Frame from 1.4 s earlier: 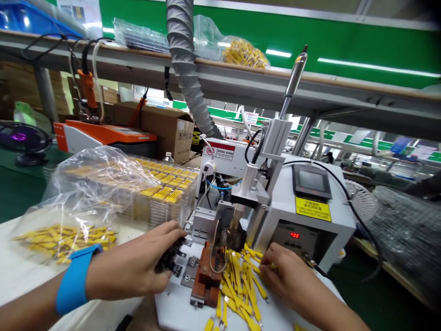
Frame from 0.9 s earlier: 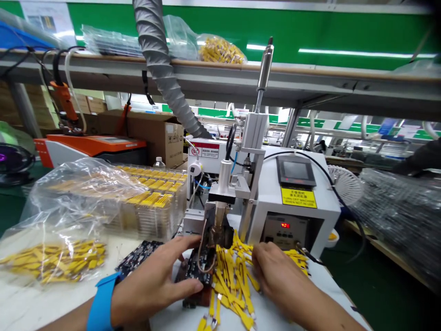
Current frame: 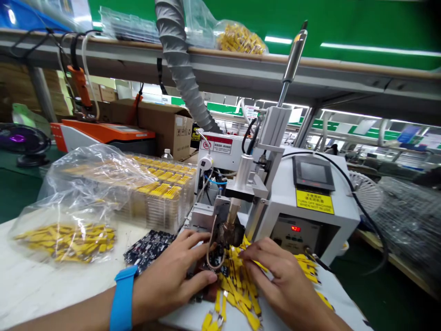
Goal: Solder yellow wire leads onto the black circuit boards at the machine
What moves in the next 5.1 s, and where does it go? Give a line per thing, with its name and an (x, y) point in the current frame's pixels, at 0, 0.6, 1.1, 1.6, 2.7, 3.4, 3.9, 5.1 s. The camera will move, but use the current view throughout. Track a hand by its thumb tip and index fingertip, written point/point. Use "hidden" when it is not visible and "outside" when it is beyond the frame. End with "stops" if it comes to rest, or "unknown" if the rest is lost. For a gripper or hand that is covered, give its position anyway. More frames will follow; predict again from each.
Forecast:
black circuit board: (210, 262) (213, 270) stops
yellow wire lead: (252, 263) (233, 262) (231, 262) (231, 262) (230, 261) (229, 261) (230, 261) (237, 264)
left hand: (211, 275)/(222, 251) (211, 284)/(222, 257) (209, 284)/(223, 260) (211, 283)/(223, 251) (210, 285)/(219, 254) (210, 285)/(221, 248) (208, 285)/(217, 248) (197, 273)/(210, 262)
right hand: (251, 260)/(238, 263) (244, 262)/(229, 263) (247, 267)/(227, 264) (247, 265)/(227, 263) (246, 267)/(227, 263) (244, 265)/(228, 262) (243, 267)/(228, 263) (295, 277)/(290, 285)

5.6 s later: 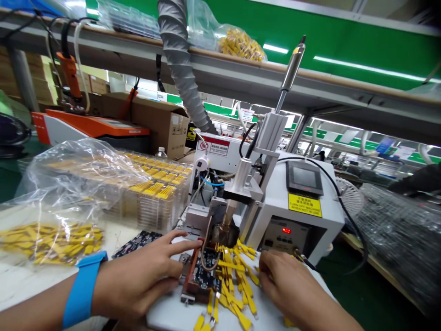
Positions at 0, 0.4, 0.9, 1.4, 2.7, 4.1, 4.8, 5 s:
black circuit board: (206, 273) (206, 273) (209, 262) (210, 264) (214, 262) (215, 261) (211, 259) (211, 260)
yellow wire lead: hidden (259, 262) (228, 262) (224, 264) stops
left hand: (185, 281)/(192, 290) (197, 286)/(209, 255) (199, 274)/(212, 253) (199, 275)/(214, 255) (203, 270)/(224, 267) (202, 270)/(224, 262) (199, 270)/(214, 251) (200, 272)/(214, 251)
right hand: (269, 271)/(265, 278) (254, 258)/(248, 263) (235, 263)/(222, 262) (238, 271)/(220, 265) (238, 266)/(223, 267) stops

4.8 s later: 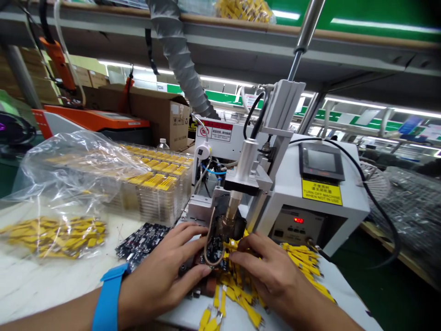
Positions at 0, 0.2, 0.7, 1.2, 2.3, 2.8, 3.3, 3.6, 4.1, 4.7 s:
black circuit board: (214, 252) (214, 253) (214, 254) (212, 256) (213, 249) (151, 245) hidden hidden hidden hidden
black circuit board: hidden hidden hidden hidden hidden hidden (154, 241) (177, 249) (200, 248) (209, 247)
yellow wire lead: hidden hidden hidden hidden hidden hidden hidden hidden (260, 255) (236, 266)
left hand: (203, 264)/(218, 244) (203, 265)/(217, 244) (205, 266)/(218, 244) (204, 267)/(215, 242) (202, 268)/(213, 238) (146, 251)/(166, 230) (141, 255)/(162, 231) (168, 273)/(185, 227) (212, 271)/(226, 244) (199, 277)/(206, 276)
right hand: (246, 260)/(228, 261) (246, 259)/(229, 260) (245, 258)/(229, 260) (246, 258)/(227, 260) (241, 256)/(231, 260) (255, 273)/(245, 277) (301, 278)/(291, 285) (290, 268)/(280, 274) (265, 255)/(254, 260) (240, 268)/(231, 271)

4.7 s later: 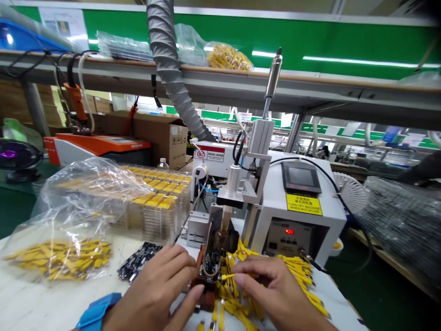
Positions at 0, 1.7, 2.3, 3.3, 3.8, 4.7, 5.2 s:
black circuit board: (209, 266) (210, 263) (210, 263) (210, 263) (210, 263) (217, 273) (217, 279)
yellow wire lead: (232, 276) (210, 303) hidden hidden hidden (227, 267) (226, 268)
left hand: (200, 287)/(206, 287) (196, 284)/(204, 298) unknown

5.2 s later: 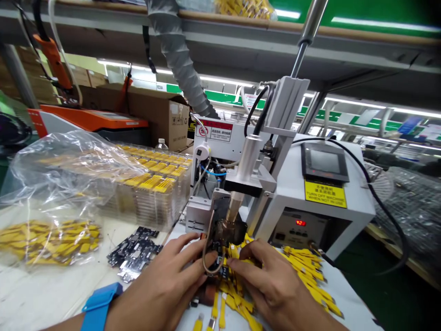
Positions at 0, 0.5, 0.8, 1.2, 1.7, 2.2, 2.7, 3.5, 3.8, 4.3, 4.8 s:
left hand: (200, 274)/(226, 257) (196, 277)/(230, 261) (204, 271)/(230, 263) (206, 269)/(231, 266) (205, 273)/(227, 267) (204, 270)/(227, 262) (203, 272)/(225, 259) (203, 272)/(218, 245) (202, 271)/(220, 248) (201, 274)/(217, 245) (199, 274)/(212, 244)

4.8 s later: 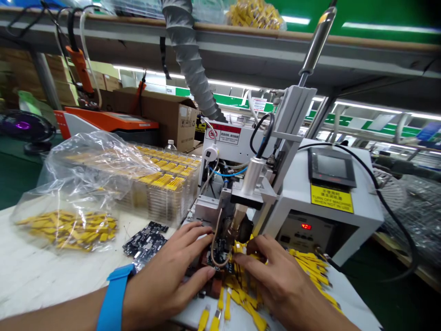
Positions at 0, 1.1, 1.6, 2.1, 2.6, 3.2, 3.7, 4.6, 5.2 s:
black circuit board: (220, 255) (219, 259) (218, 266) stops
yellow wire lead: (234, 257) (244, 260) (244, 271) (239, 271) stops
left hand: (207, 266)/(220, 239) (210, 270)/(223, 239) (207, 283)/(217, 252) (209, 283)/(218, 255) (211, 283)/(220, 255) (211, 281)/(223, 257) (211, 281)/(224, 257) (210, 283)/(222, 260) (213, 284)/(223, 254)
right hand: (255, 263)/(234, 261) (273, 257)/(259, 252) (277, 269)/(268, 273) (270, 252)/(260, 256) (248, 263)/(232, 259) (251, 265)/(232, 260) (250, 264)/(234, 262) (251, 264)/(233, 261) (238, 259)/(232, 263)

